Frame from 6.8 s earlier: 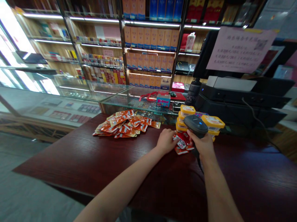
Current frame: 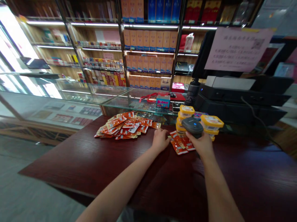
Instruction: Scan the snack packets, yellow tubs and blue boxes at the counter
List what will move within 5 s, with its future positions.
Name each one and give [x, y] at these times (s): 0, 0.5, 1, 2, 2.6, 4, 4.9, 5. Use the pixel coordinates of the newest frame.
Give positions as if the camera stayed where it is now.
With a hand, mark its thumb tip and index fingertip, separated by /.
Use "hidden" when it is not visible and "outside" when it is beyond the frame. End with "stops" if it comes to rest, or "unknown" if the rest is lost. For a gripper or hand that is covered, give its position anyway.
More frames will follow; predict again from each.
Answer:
dark gray barcode scanner: [193, 127] [192, 126] [177, 133] [179, 133] [179, 134] [194, 133] [172, 141] [172, 141]
orange snack packet: [177, 141] [173, 136] [153, 127] [150, 128] [128, 120] hidden hidden hidden
orange snack packet: [180, 149] [180, 149] [180, 149] [180, 149] [180, 149] [180, 149] [157, 133] [157, 134]
left hand: [170, 138]/[169, 134] [167, 130]/[166, 131] [148, 127]/[144, 125] [145, 126]/[142, 128] [126, 114]/[124, 113] [163, 135]/[162, 133] [150, 131]/[149, 132] [150, 131]/[149, 132]
right hand: [186, 132]/[190, 130] [185, 131]/[188, 133] [173, 141]/[175, 135] [174, 140]/[177, 136] [174, 139]/[176, 135] [189, 139]/[191, 139] [169, 149]/[170, 144] [170, 149]/[170, 144]

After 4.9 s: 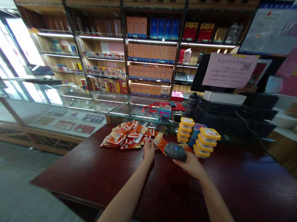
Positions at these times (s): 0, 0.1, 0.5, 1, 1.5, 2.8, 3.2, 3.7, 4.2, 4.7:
dark gray barcode scanner: [176, 152] [176, 152] [177, 147] [179, 153] [179, 153] [189, 149] [197, 147] [196, 146] [185, 150] [179, 156]
orange snack packet: [161, 144] [161, 144] [161, 144] [157, 136] [130, 126] hidden hidden hidden hidden hidden
orange snack packet: [187, 148] [187, 148] [187, 148] [187, 148] [187, 148] [187, 148] [187, 148] [187, 148] [167, 144] [163, 145]
left hand: [155, 141]/[153, 142] [155, 141]/[153, 142] [155, 140]/[153, 142] [148, 132]/[147, 134] [123, 123]/[124, 123] [154, 142]/[155, 133] [170, 148]/[171, 141] [180, 145]/[179, 144] [157, 139]/[156, 140] [154, 142]/[152, 143]
right hand: [174, 160]/[174, 155] [174, 160]/[174, 155] [176, 154]/[177, 148] [183, 158]/[182, 153] [183, 159]/[182, 154] [190, 154]/[193, 152] [197, 153]/[200, 151] [197, 152]/[200, 150] [184, 157]/[184, 152] [177, 164]/[175, 155]

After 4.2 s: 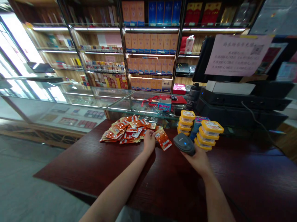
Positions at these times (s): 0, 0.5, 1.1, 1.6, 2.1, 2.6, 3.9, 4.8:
dark gray barcode scanner: [184, 144] [177, 150] [178, 148] [181, 146] [181, 146] [181, 145] [181, 148] [185, 144]
orange snack packet: [163, 139] [160, 139] [159, 140] [130, 119] [125, 123] hidden hidden hidden
yellow tub: [188, 115] [188, 115] [188, 115] [188, 115] [188, 115] [188, 115] [158, 129] [168, 132]
left hand: [155, 134]/[154, 134] [152, 136]/[151, 137] [153, 135]/[152, 137] [124, 118]/[122, 119] [122, 120]/[121, 118] [174, 121]/[178, 118] [153, 133]/[154, 131] [167, 135]/[169, 132]
right hand: [183, 151]/[183, 146] [175, 158]/[174, 149] [175, 156]/[176, 148] [178, 153]/[178, 147] [178, 153]/[179, 148] [183, 152]/[186, 151] [178, 154]/[177, 149] [182, 149]/[183, 144]

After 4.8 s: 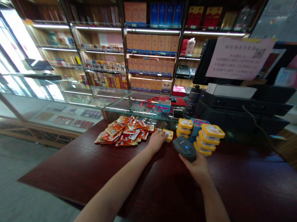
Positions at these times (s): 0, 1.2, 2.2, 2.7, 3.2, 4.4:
dark gray barcode scanner: [185, 149] [185, 149] [179, 152] [180, 153] [183, 150] [179, 150]
yellow tub: [167, 135] [157, 128] [152, 133] stops
yellow tub: [186, 124] [186, 124] [159, 133] [156, 133] [156, 127] [153, 126]
left hand: [165, 139]/[168, 135] [161, 134]/[162, 128] [152, 136]/[155, 134] [152, 138]/[153, 137] [149, 132]/[152, 128] [153, 135]/[157, 130]
right hand: [181, 154]/[183, 149] [185, 154]/[186, 151] [177, 160]/[177, 152] [177, 161]/[176, 153] [179, 156]/[181, 149] [178, 158]/[180, 154]

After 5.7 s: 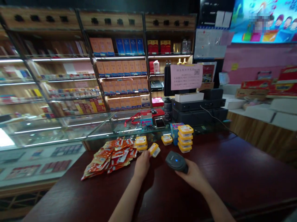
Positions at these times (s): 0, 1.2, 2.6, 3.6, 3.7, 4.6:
dark gray barcode scanner: [177, 162] [175, 166] [176, 169] [176, 170] [176, 168] [174, 165]
yellow tub: [154, 150] [153, 153] [141, 137] stops
yellow tub: [167, 140] [167, 140] [167, 140] [161, 151] [158, 152] [153, 153]
left hand: [148, 156]/[150, 155] [150, 159]/[150, 156] [154, 150]/[157, 147] [157, 155]/[158, 154] [154, 157]/[154, 156] [151, 158]/[151, 157]
right hand: [177, 170]/[176, 163] [180, 173]/[180, 168] [183, 174]/[180, 169] [184, 174]/[181, 170] [184, 173]/[181, 169] [174, 173]/[174, 166]

